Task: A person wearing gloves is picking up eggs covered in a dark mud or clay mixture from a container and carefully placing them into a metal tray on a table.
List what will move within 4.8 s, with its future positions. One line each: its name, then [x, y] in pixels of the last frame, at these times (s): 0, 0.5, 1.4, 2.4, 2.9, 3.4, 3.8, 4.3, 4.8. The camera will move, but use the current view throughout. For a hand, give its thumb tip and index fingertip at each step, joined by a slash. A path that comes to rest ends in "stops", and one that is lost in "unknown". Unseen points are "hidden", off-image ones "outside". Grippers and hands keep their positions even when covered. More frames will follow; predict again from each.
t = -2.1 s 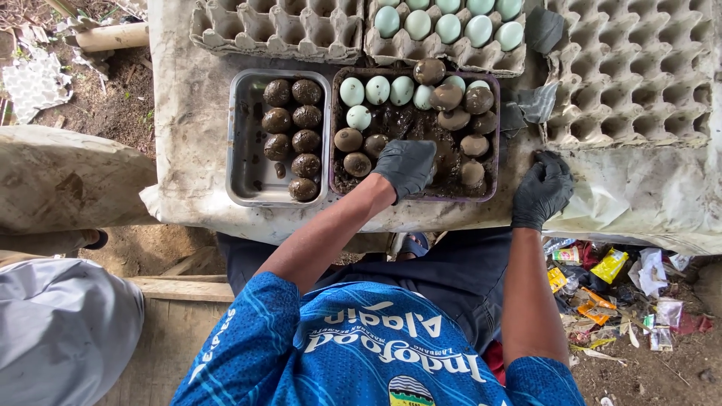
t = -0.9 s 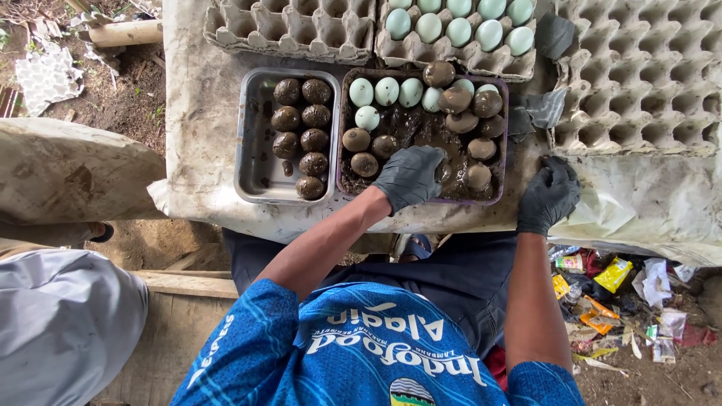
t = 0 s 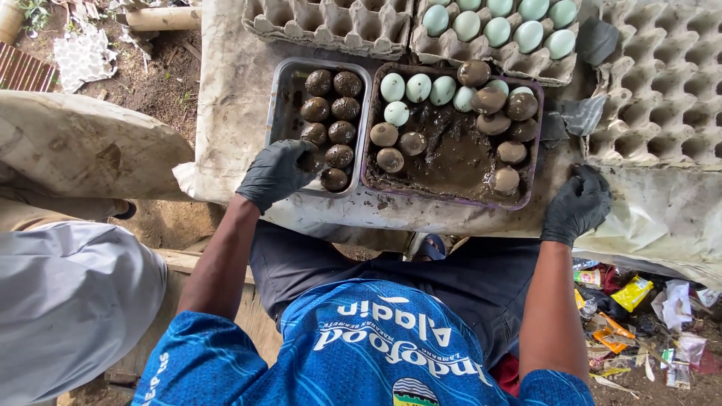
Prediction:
mud-coated egg: [412, 143] [412, 143] [412, 143] [412, 143] [418, 145] [430, 148] [442, 156] [456, 166] [471, 176]
left hand: [319, 166]/[316, 153] [300, 161]/[318, 157] [318, 147]/[319, 120] [321, 118]/[316, 115] [401, 128]/[400, 140] [432, 167]/[432, 136] [451, 176]/[443, 173] [442, 161]/[436, 159] [473, 195]/[478, 163]

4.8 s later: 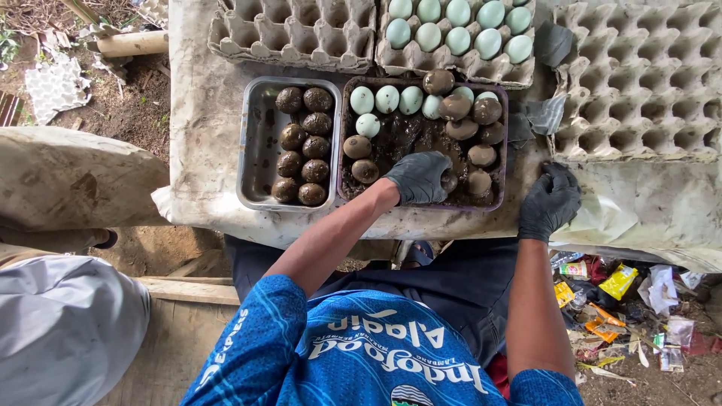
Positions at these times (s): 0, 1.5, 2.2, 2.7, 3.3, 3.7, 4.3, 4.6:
mud-coated egg: [447, 180] [437, 178] [433, 177] [429, 176] [424, 176] [439, 175] [423, 183] [429, 178]
left hand: [450, 199]/[452, 167] [438, 193]/[432, 172] [423, 179]/[427, 168] [439, 187]/[434, 178] [417, 177]/[420, 165] [436, 180]/[437, 167] [415, 177]/[416, 173] [427, 177]/[430, 169]

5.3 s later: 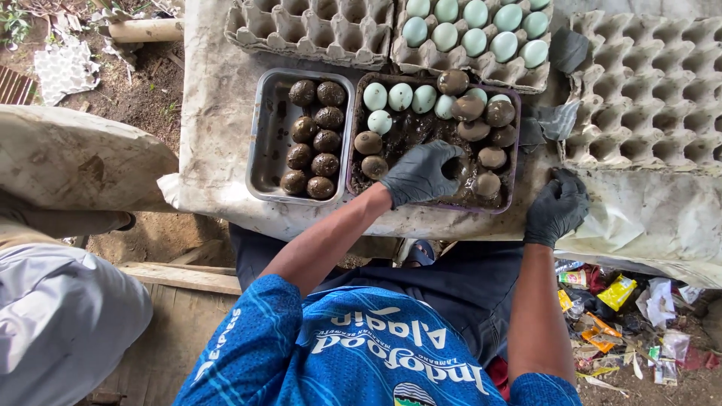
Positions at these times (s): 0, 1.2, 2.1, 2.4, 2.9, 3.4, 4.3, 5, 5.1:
mud-coated egg: [453, 168] [295, 113] [292, 95] [292, 108] [285, 106] [281, 91] [279, 101] stops
mud-coated egg: [368, 142] [368, 142] [368, 142] [368, 142] [368, 142] [368, 142] [375, 143] [414, 147] [428, 151]
left hand: [463, 186]/[466, 153] [275, 107]/[275, 109] [301, 108]/[300, 82] [281, 115]/[281, 113] [285, 123]/[281, 95] [275, 92]/[277, 92] [373, 142]/[366, 132] [419, 153]/[413, 149] [434, 133]/[428, 149]

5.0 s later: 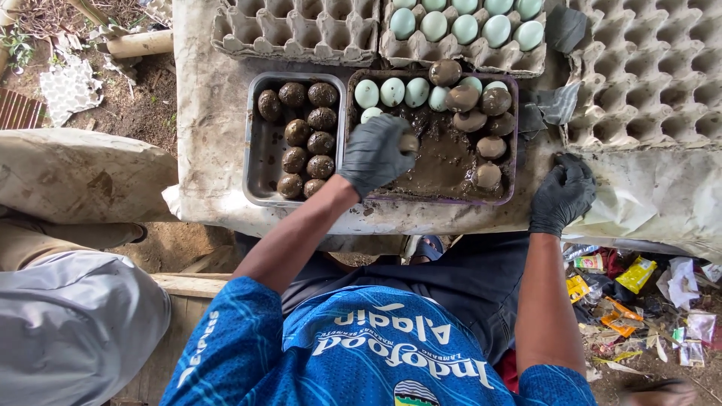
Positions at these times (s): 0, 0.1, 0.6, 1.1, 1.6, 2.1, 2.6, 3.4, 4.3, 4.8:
mud-coated egg: [407, 143] [421, 146] [433, 164] [433, 168] [432, 171] [438, 171] [452, 172] [435, 176] [451, 177] [459, 177]
left hand: [413, 149]/[406, 145] [426, 127]/[421, 144] [434, 170]/[426, 165] [445, 167]/[439, 159] [423, 168]/[422, 161] [445, 175]/[432, 166] [459, 181]/[451, 163] [442, 168]/[435, 161] [423, 170]/[421, 161] [460, 192]/[457, 167]

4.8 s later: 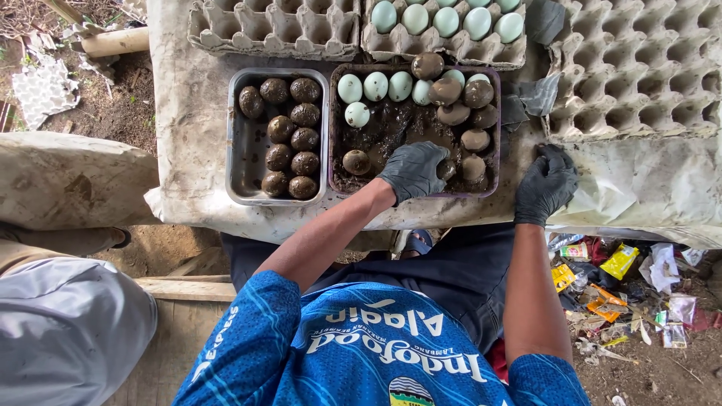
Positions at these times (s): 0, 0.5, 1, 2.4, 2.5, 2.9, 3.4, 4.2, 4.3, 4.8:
mud-coated egg: [446, 169] [424, 173] [421, 169] [414, 165] [415, 163] [356, 140] [261, 104] [260, 123] [260, 123] [258, 130]
left hand: [446, 184]/[443, 159] [424, 170]/[428, 151] [425, 161]/[421, 158] [413, 162]/[408, 156] [413, 163]/[407, 155] [416, 171]/[415, 143] [267, 97]/[259, 108] [252, 137]/[255, 138] [253, 137]/[252, 138] [244, 109]/[243, 105]

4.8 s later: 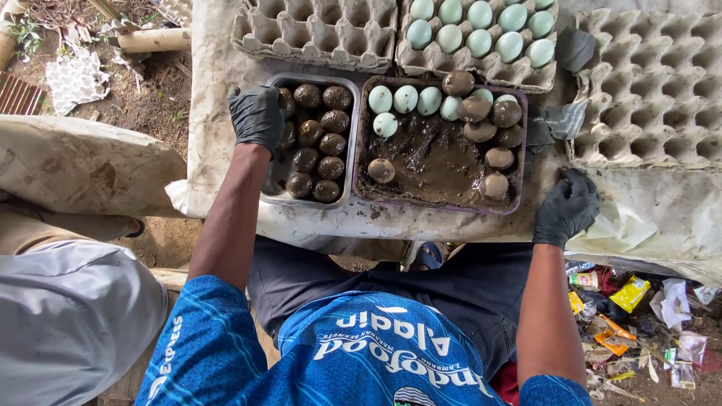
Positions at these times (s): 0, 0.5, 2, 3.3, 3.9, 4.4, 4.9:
mud-coated egg: [380, 170] [380, 170] [391, 173] [451, 184] [430, 184] [452, 180] [462, 177]
left hand: [276, 112]/[274, 108] [274, 139]/[275, 137] [392, 186]/[389, 168] [448, 199]/[441, 185] [425, 186]/[423, 179] [454, 185]/[453, 157] [459, 195]/[456, 167]

